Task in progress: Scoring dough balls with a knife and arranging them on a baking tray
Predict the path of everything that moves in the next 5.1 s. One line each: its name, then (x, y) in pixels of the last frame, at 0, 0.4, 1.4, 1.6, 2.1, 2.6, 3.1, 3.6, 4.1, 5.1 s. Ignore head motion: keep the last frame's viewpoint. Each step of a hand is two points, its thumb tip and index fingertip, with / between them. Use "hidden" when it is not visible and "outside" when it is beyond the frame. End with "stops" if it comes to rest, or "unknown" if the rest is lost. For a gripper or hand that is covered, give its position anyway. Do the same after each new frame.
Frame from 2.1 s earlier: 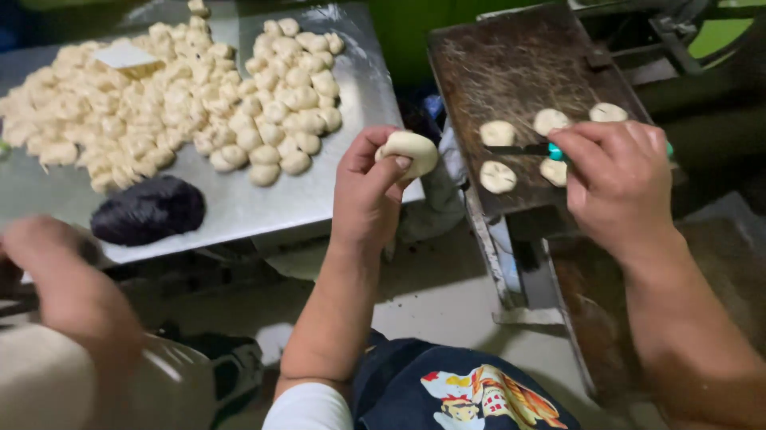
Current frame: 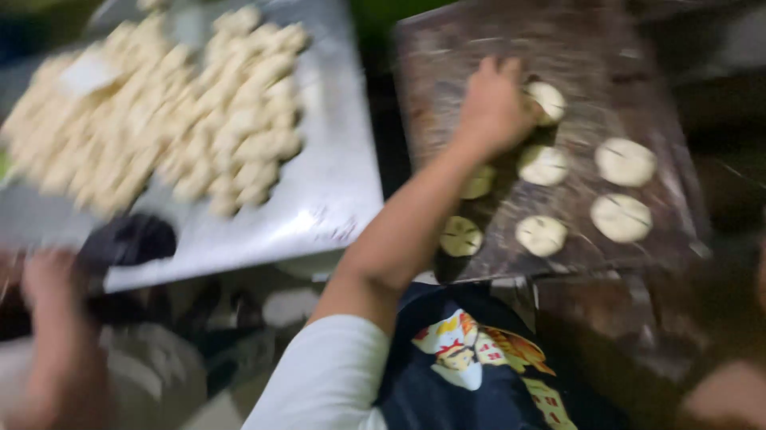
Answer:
teal and black utility knife: hidden (522, 216) (298, 134) (298, 134) (298, 134) (298, 134) (315, 132) (351, 117) (235, 218) outside
dough ball: hidden (234, 200) (280, 233) (292, 220) (301, 222) (278, 226) (273, 221) (320, 221) (188, 218) outside
left hand: (529, 104)/(519, 66) (282, 202)/(254, 198) (291, 247)/(270, 231) (295, 232)/(282, 218) (299, 220)/(301, 214) (287, 249)/(285, 229) (299, 232)/(279, 211) (322, 227)/(309, 216) (195, 223)/(181, 202) outside

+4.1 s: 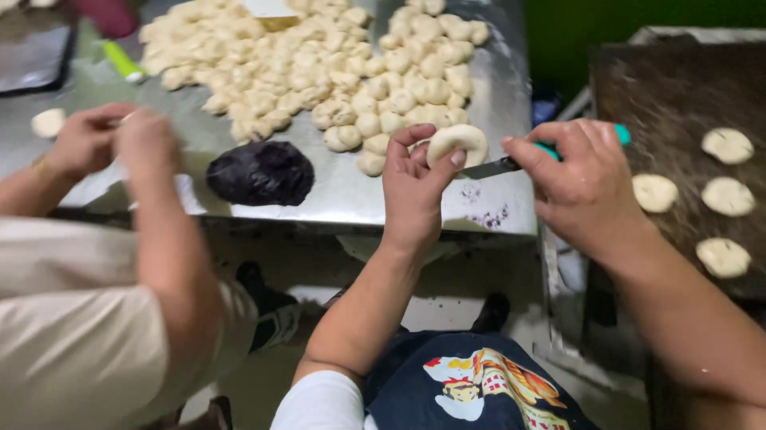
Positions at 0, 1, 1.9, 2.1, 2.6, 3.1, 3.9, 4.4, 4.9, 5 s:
teal and black utility knife: (545, 152) outside outside outside (668, 170) (571, 147) (499, 142) (499, 142) (503, 161) (505, 158)
dough ball: (457, 147) (699, 404) (624, 214) (643, 199) (671, 149) stops
dough ball: hidden hidden hidden hidden hidden (396, 140) (436, 194) (448, 208) (463, 207) (473, 205)
left hand: (457, 154)/(430, 134) outside/(721, 387) (647, 226)/(652, 193) (670, 203)/(665, 177) (548, 145)/(525, 126) (323, 138)/(320, 145) (442, 211)/(429, 188) (436, 237)/(425, 200) (457, 211)/(448, 208) (466, 216)/(465, 202)
right hand: (525, 173)/(507, 141) outside (757, 238)/(721, 205) outside (541, 199)/(540, 178) (551, 131)/(541, 107) (446, 202)/(439, 187) (481, 193)/(448, 190) (489, 151)/(501, 128) (496, 157)/(512, 127)

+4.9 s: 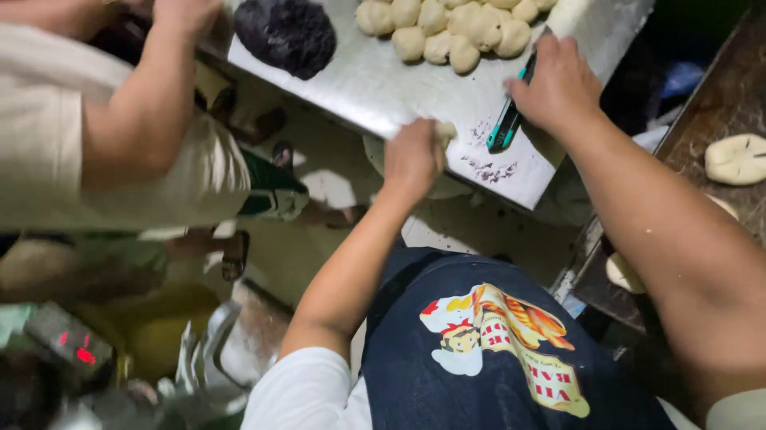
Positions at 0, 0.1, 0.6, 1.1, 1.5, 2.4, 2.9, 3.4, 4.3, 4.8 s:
teal and black utility knife: (517, 96) (523, 93) (527, 121) (615, 272) (684, 372) (734, 250) outside outside (538, 72) (538, 72)
dough ball: (444, 133) (453, 134) (454, 131) (442, 191) (495, 311) (614, 175) outside hidden hidden hidden
dough ball: hidden hidden hidden hidden hidden hidden hidden (446, 48) (439, 129) (440, 120)
left hand: (436, 135)/(433, 129) (442, 144)/(448, 127) (444, 140)/(447, 124) (448, 196)/(455, 173) (498, 316)/(512, 289) (595, 195)/(638, 155) outside (470, 56)/(444, 54) (433, 155)/(433, 109) (422, 141)/(418, 117)
right hand: (506, 78)/(537, 52) (514, 89)/(554, 56) (519, 136)/(536, 108) (581, 281)/(560, 228) (653, 372)/(635, 321) (723, 277)/(697, 209) outside (720, 244)/(753, 182) (447, 146)/(454, 111) (467, 126)/(451, 116)

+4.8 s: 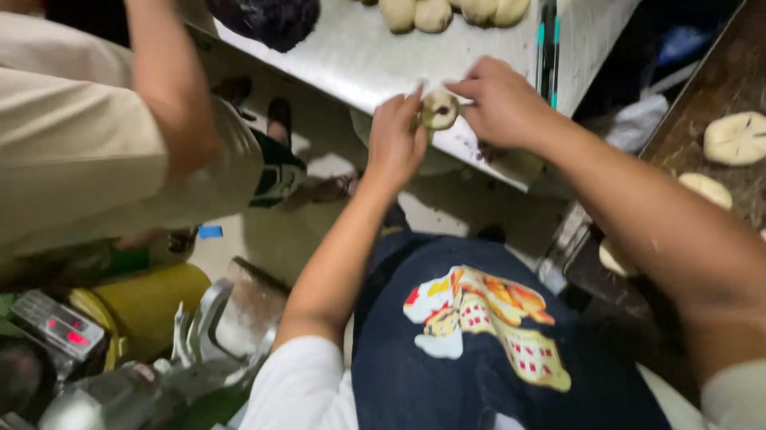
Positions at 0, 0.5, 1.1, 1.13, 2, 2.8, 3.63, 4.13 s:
teal and black utility knife: (547, 54) (545, 53) (574, 124) (568, 134) (697, 229) (701, 191) outside outside
dough ball: (439, 110) (449, 125) (457, 130) (461, 132) (505, 209) (536, 74) (751, 66) (764, 74)
left hand: (420, 133)/(417, 107) (447, 107)/(429, 65) (443, 136)/(447, 108) (440, 137)/(448, 114) (521, 233)/(517, 191) (536, 81)/(568, 41) (754, 69)/(739, 12) (481, 29)/outside
right hand: (468, 116)/(451, 105) (523, 57)/(538, 28) (551, 152)/(558, 106) (553, 163)/(551, 105) (697, 273)/(679, 218) (722, 219)/(717, 142) outside outside

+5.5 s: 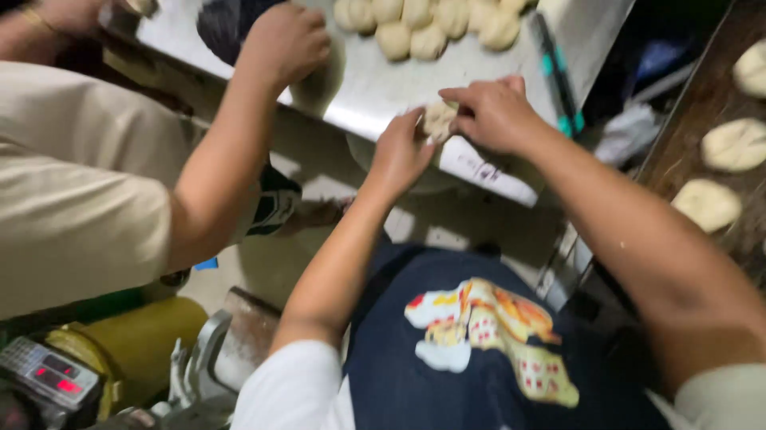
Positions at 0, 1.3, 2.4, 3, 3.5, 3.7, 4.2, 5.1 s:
teal and black utility knife: (557, 74) (550, 70) (464, 186) (662, 207) outside (730, 110) outside (566, 73)
dough ball: (439, 121) (463, 149) (326, 138) (462, 202) (519, 157) (546, 102) outside outside
left hand: (431, 144)/(422, 108) (473, 181)/(462, 140) (338, 146)/(345, 115) (461, 203)/(455, 156) (516, 159)/(517, 119) (535, 115)/(543, 63) outside (364, 13)/(349, 15)
right hand: (456, 125)/(444, 96) (548, 81)/(564, 54) (478, 186)/(449, 164) (632, 180)/(614, 177) (744, 136)/(714, 123) (692, 112)/(658, 93) outside (580, 52)/(594, 26)

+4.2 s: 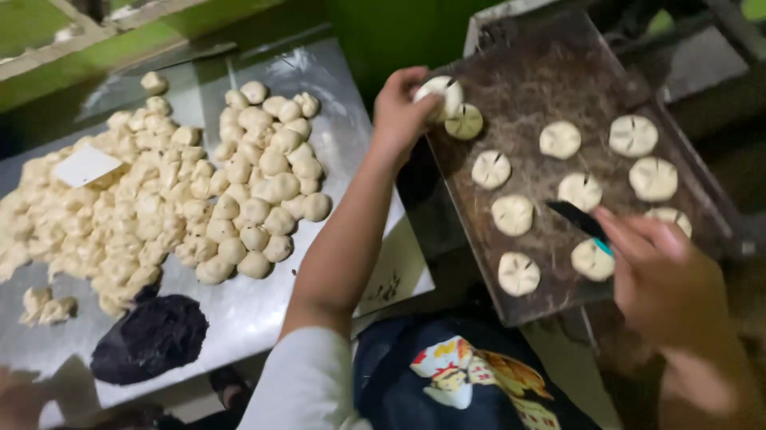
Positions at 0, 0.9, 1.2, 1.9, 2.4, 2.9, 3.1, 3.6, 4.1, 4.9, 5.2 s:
teal and black utility knife: (598, 236) (371, 193) (369, 190) (343, 203) (343, 203) (343, 203) (343, 203) (358, 181) (352, 193) (453, 385) outside
dough ball: (439, 96) (458, 78) (458, 78) (458, 78) (458, 78) (458, 78) (458, 78) (458, 78) (458, 78) (458, 78) hidden
dough ball: hidden (219, 253) (223, 250) (335, 267) (330, 262) (330, 283) (332, 267) (327, 262) (333, 260) (341, 352) outside
left hand: (436, 98)/(426, 73) (220, 252)/(212, 259) (229, 248)/(222, 250) (342, 272)/(326, 250) (332, 266)/(326, 254) (331, 302)/(323, 265) (332, 263)/(295, 243) (358, 282)/(329, 259) (337, 267)/(323, 257) (340, 371)/(316, 322) outside/(465, 395)
right hand: (622, 245)/(601, 210) (373, 172)/(367, 154) (371, 164)/(377, 146) (327, 194)/(314, 174) (326, 260)/(323, 257) (362, 280)/(334, 262) (346, 222)/(338, 209) (357, 185)/(361, 154) (354, 181)/(357, 163) (489, 336)/(445, 329) outside

